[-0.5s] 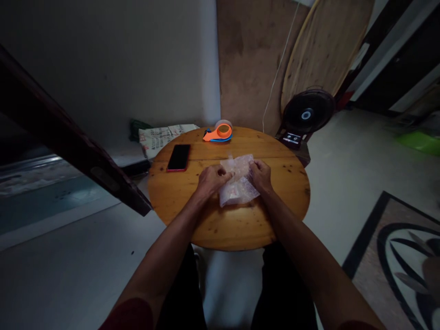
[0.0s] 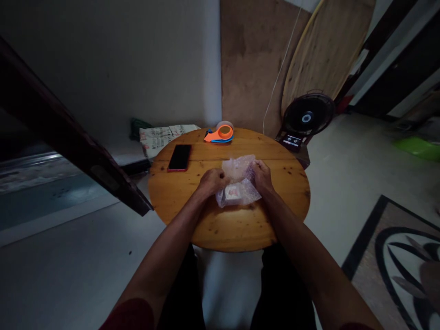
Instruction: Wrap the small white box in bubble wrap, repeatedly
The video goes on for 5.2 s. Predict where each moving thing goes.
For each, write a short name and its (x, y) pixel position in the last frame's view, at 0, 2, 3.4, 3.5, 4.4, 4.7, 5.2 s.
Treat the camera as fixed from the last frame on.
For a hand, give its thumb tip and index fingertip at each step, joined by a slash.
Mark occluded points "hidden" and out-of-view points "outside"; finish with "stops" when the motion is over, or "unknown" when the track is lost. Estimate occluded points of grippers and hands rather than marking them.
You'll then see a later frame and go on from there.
clear bubble wrap sheet: (239, 181) (236, 182) (238, 194) (236, 193) (236, 191) (236, 191) (225, 195)
left hand: (226, 179)/(225, 183) (225, 199)/(230, 196) (237, 189)/(241, 182) (228, 182)/(231, 167) (224, 185)/(228, 166) stops
right hand: (252, 163)/(251, 166) (257, 164)/(255, 162) (250, 166)/(252, 160) (250, 166)/(253, 160) (251, 166)/(254, 161) (252, 165)/(255, 160) (232, 187)/(225, 177)

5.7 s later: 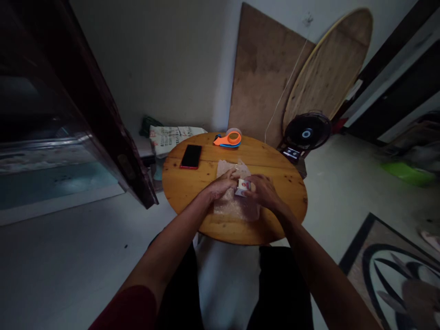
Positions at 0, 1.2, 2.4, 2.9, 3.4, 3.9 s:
small white box with red logo: (243, 187) (279, 189) stops
left hand: (236, 188)/(238, 168) (250, 208)/(250, 185) (240, 191)/(234, 179) (239, 192)/(233, 176) (241, 195)/(239, 179) (245, 202)/(246, 185)
right hand: (245, 191)/(244, 181) (244, 181)/(241, 176) (248, 182)/(249, 179) (251, 180)/(249, 177) stops

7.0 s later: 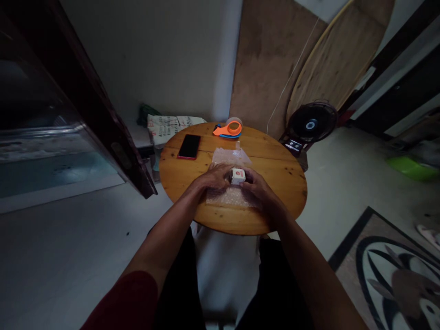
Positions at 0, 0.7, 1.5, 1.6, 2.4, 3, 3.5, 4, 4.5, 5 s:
clear bubble wrap sheet: (233, 182) (234, 182) (233, 175) (232, 170) (237, 168) (242, 176) (241, 176) (237, 173) (234, 172) (232, 171)
left hand: (228, 183)/(236, 167) (233, 181)/(243, 171) (237, 179)/(243, 170) (238, 168)/(240, 164) (237, 170)/(234, 172) (238, 178)/(238, 176) (238, 178)/(238, 175) (228, 176)/(231, 172) (224, 169)/(223, 166) (215, 173)/(218, 167)
right hand: (239, 184)/(237, 170) (248, 185)/(248, 175) (248, 193)/(244, 193) (250, 185)/(246, 186) (247, 170)/(248, 174) (249, 180)/(251, 183) (250, 180)/(246, 177) (241, 185)/(238, 182) (240, 185)/(233, 177) (239, 188)/(232, 180)

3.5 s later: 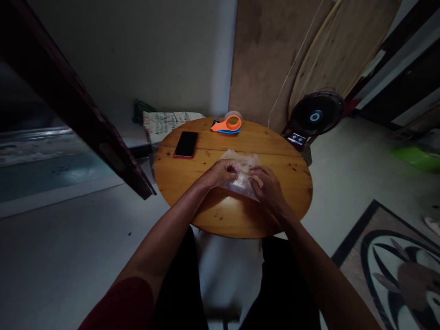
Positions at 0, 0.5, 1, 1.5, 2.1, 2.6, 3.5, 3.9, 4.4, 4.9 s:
clear bubble wrap sheet: (241, 175) (237, 172) (234, 171) (232, 170) (231, 170) (235, 171) (240, 174) (243, 176) (248, 178) (250, 177)
left hand: (238, 177)/(238, 175) (227, 175)/(230, 171) (223, 168)/(222, 165) (214, 172)/(218, 165) (220, 177)/(215, 176) (227, 174)/(226, 176) (238, 179)/(240, 182) (237, 186)/(239, 191) (237, 186)/(240, 190) (238, 186)/(241, 188)
right hand: (251, 179)/(247, 176) (241, 185)/(238, 182) (241, 184)/(233, 176) (239, 188)/(232, 180) (239, 187)/(232, 182) (237, 186)/(231, 181) (241, 188)/(239, 171) (244, 191)/(242, 168) (259, 188)/(259, 178) (258, 185)/(267, 175)

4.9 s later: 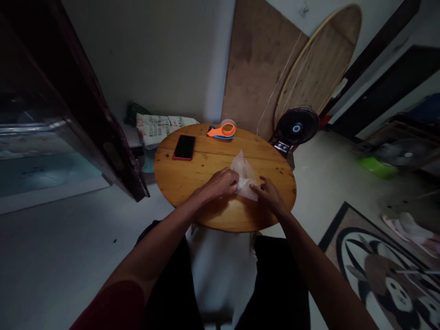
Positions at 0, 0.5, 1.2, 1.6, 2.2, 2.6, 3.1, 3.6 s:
right hand: (252, 185)/(258, 176) (248, 185)/(253, 173) (242, 177)/(246, 169) (243, 182)/(244, 166) (254, 174)/(251, 166) (251, 167)/(242, 163) (250, 167)/(246, 165) (244, 166)/(243, 164)

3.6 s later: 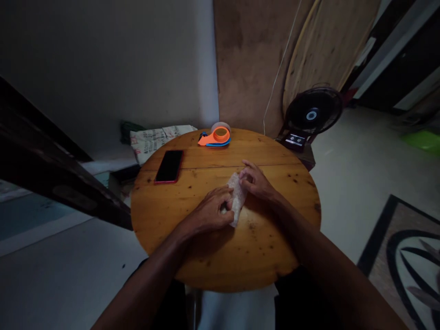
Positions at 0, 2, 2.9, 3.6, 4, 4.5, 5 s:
clear bubble wrap sheet: (236, 195) (234, 192) (232, 184) stops
left hand: (229, 213)/(229, 213) (231, 216)/(240, 203) (233, 211)/(239, 201) (232, 210)/(241, 197) (233, 210)/(238, 204) stops
right hand: (242, 181)/(240, 179) (243, 180)/(252, 186) (238, 172)/(241, 169) (238, 167)/(239, 169) stops

